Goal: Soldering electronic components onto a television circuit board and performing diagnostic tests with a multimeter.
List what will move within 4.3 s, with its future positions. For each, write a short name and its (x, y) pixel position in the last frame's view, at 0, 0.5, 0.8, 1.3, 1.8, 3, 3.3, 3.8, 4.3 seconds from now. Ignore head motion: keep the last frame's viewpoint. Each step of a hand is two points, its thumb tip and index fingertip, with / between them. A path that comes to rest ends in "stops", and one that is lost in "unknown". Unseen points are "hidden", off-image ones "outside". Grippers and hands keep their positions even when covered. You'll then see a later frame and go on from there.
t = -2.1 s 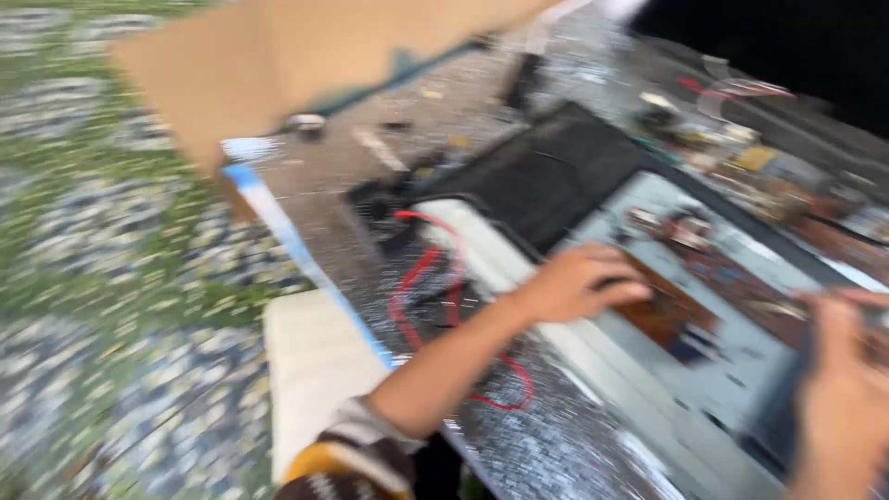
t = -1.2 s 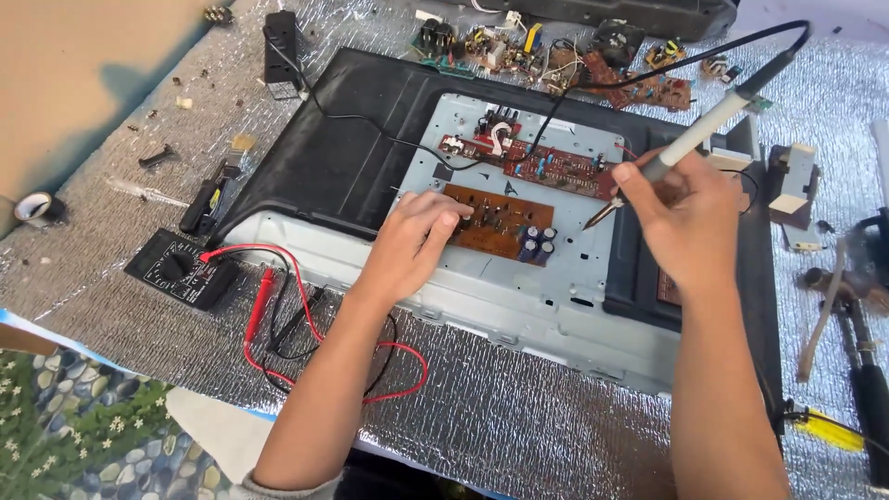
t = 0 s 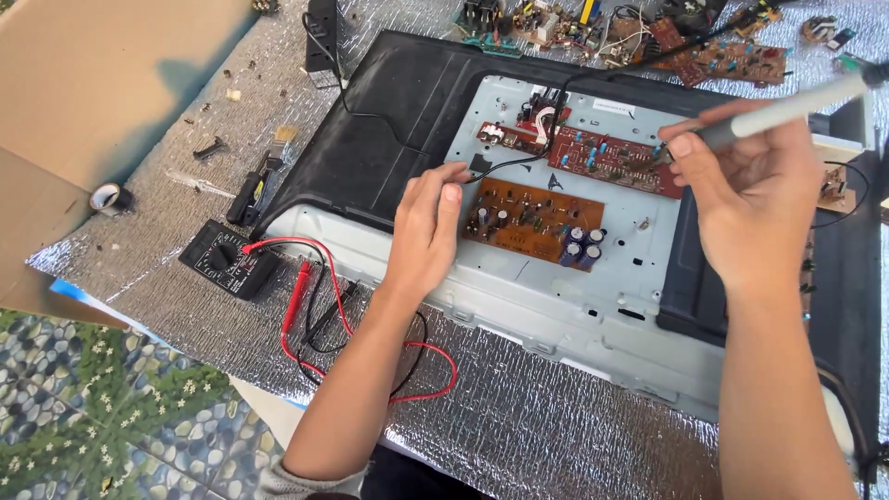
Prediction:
white-handled soldering iron: (778, 114) (776, 146) (812, 181) (805, 173) (823, 178) (788, 169) (801, 165) (810, 161) (824, 156)
left hand: (450, 188)/(468, 168) (478, 201)/(483, 176) (481, 192)/(486, 167) (519, 141)/(524, 134) (525, 150)/(529, 148) (528, 154)/(526, 150) stops
right hand: (677, 135)/(711, 119) (698, 149)/(706, 132) (733, 177)/(736, 151) (757, 207)/(724, 177) (765, 203)/(749, 165) (756, 195)/(718, 166) (770, 193)/(722, 163) (774, 191)/(726, 160) (780, 189)/(733, 152)

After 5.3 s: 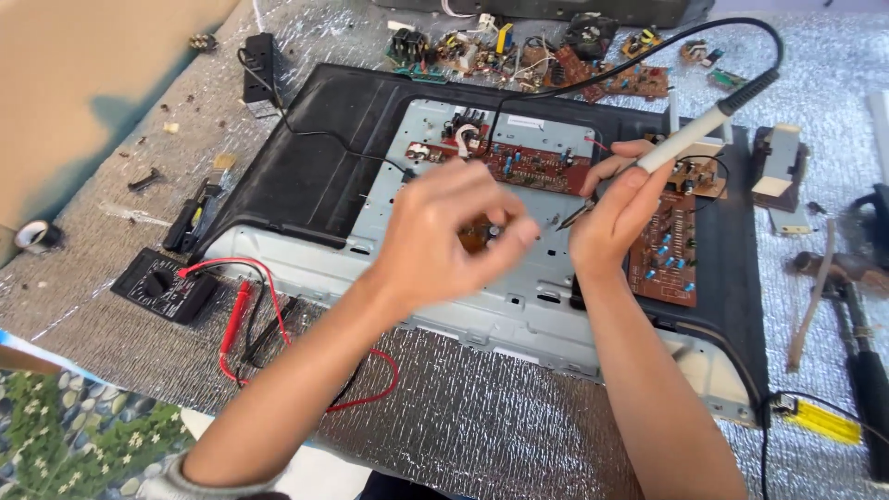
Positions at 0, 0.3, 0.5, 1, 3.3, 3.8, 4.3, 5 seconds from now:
white-handled soldering iron: (676, 144) (681, 141) (686, 140) (676, 142) (699, 135) (691, 135) (693, 134) (681, 129)
left hand: (534, 226)/(522, 226) (726, 498)/outside outside outside outside unknown
right hand: (639, 175)/(638, 137) (643, 169)/(621, 147) (646, 170)/(624, 150) (642, 169)/(616, 151) (661, 164)/(633, 146) (653, 166)/(628, 147) (654, 165)/(627, 145) (642, 163)/(617, 146)

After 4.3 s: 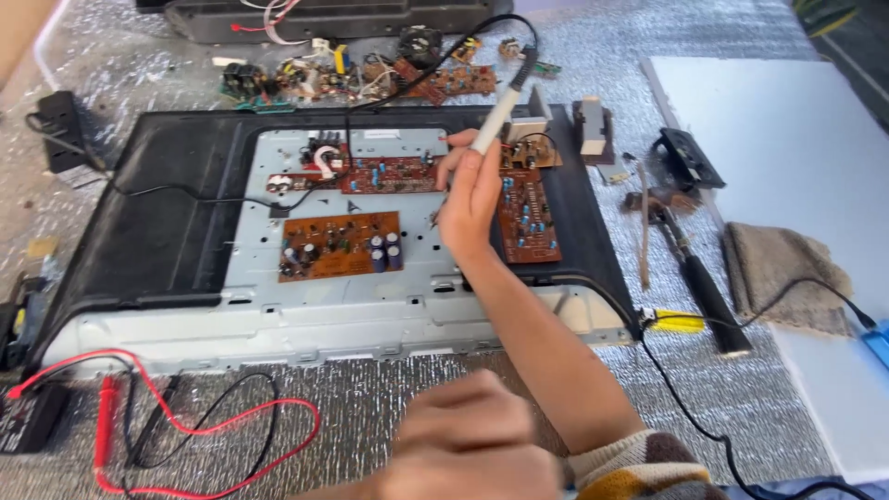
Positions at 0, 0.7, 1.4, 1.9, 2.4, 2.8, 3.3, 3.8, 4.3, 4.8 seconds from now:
white-handled soldering iron: (495, 122) (484, 120) (458, 124) (450, 118) (428, 123) (413, 133) stops
left hand: (519, 451)/outside (382, 261)/(347, 314) (276, 212)/(281, 210) (285, 222)/(291, 215) (296, 230)/(301, 217) (310, 233)/(313, 227) stops
right hand: (473, 155)/(448, 142) (463, 155)/(441, 145) (434, 160)/(420, 148) (421, 155)/(418, 137) (390, 159)/(397, 139) (387, 170)/(389, 151) (386, 172)/(388, 153) (384, 168)/(382, 146) stops

